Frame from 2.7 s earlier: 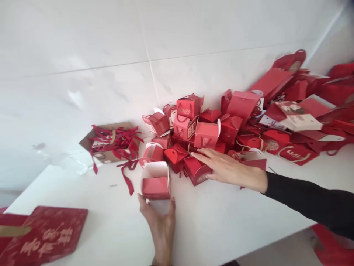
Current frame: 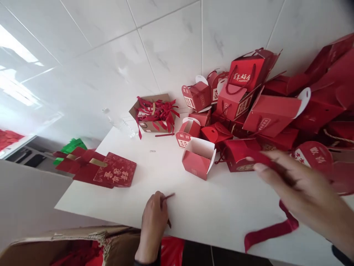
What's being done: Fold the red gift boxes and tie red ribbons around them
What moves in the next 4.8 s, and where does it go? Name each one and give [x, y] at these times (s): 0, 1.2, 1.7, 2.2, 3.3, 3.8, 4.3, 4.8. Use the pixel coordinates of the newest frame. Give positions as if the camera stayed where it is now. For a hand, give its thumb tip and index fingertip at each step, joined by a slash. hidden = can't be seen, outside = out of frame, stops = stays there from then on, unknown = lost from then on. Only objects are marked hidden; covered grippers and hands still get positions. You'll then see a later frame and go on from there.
small red folding gift box: [199, 158] [206, 193] [215, 198] [216, 199] [215, 200] [215, 200] [214, 197] [211, 199]
red satin ribbon: hidden [256, 237] [236, 187] [247, 196] [232, 195] [231, 194] [240, 198] [217, 192]
dark red cord: [167, 199] [160, 139] stops
left hand: [163, 200]/[166, 200] [199, 182]/[197, 169] [209, 197]/[205, 183] [213, 197]/[216, 188] [220, 199]/[222, 191] [221, 197]/[223, 191] [217, 195]/[220, 198] [204, 202]/[188, 187]

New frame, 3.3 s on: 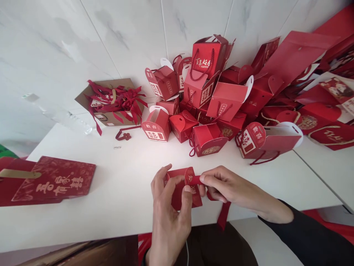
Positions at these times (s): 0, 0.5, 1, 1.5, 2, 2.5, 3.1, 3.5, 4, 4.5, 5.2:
small red folding gift box: [184, 188] [184, 188] [183, 186] [180, 189] [176, 190] [176, 190] [180, 189] [184, 188] [187, 184] [186, 184] [185, 187]
red satin ribbon: [199, 180] [198, 180] [205, 181] [184, 183] [177, 189] [176, 189] [170, 189] [177, 187] [161, 185] [187, 181] [185, 179]
left hand: [185, 187]/[188, 179] [186, 186]/[188, 179] [183, 185]/[185, 187] [169, 195]/[153, 183] [161, 196]/[151, 187] [161, 195]/[150, 187] [150, 193]/[156, 199] [155, 189]/[162, 196] [120, 196]/[122, 199] unknown
right hand: [198, 175]/[205, 200] [198, 176]/[207, 198] [195, 177]/[201, 191] [178, 183]/[179, 187] [172, 187]/[175, 194] [172, 186]/[176, 193] [172, 191]/[167, 181] [195, 185]/[188, 168] [194, 189]/[193, 160] [214, 183]/[209, 197] [208, 164]/[195, 168]

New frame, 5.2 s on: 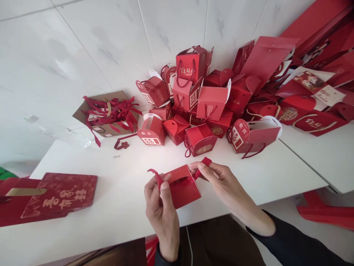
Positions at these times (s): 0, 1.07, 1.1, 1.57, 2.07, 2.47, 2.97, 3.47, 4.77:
small red folding gift box: [183, 187] [189, 196] [189, 195] [188, 198] [187, 196] [189, 197] [188, 196] [190, 195] [193, 193]
red satin ribbon: [180, 178] [181, 170] [181, 169] [172, 172] [191, 186] [180, 185] [178, 185] [181, 184] [186, 186]
left hand: [164, 182]/[169, 175] [171, 174]/[177, 177] [173, 174]/[179, 177] [175, 177]/[176, 188] [182, 180]/[186, 178] [175, 180]/[179, 174] [173, 183]/[173, 185] [179, 185]/[179, 184] [177, 189]/[184, 185]
right hand: [198, 163]/[188, 167] [180, 173]/[194, 184] [179, 171]/[190, 182] [172, 184]/[165, 176] [187, 171]/[194, 181] [184, 180]/[178, 185] [185, 172]/[185, 176] [185, 171]/[188, 174] [201, 172]/[195, 167]

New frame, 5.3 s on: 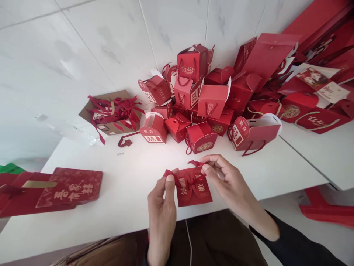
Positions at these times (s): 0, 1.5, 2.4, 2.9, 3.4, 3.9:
left hand: [174, 176]/[181, 186] [180, 177]/[177, 182] [194, 175]/[196, 192] [189, 174]/[196, 175] [191, 178]/[194, 174] [183, 186]/[189, 179]
right hand: [204, 165]/[200, 164] [200, 178]/[196, 183] [193, 168]/[186, 171] [194, 178]/[192, 178] [199, 182]/[196, 178] [193, 177]/[184, 170]

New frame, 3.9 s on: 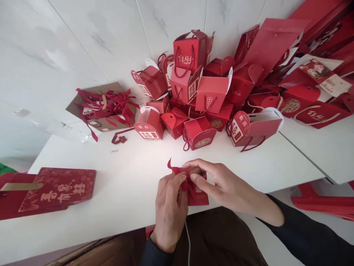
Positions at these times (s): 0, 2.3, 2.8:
small red folding gift box: [195, 189] outside hidden

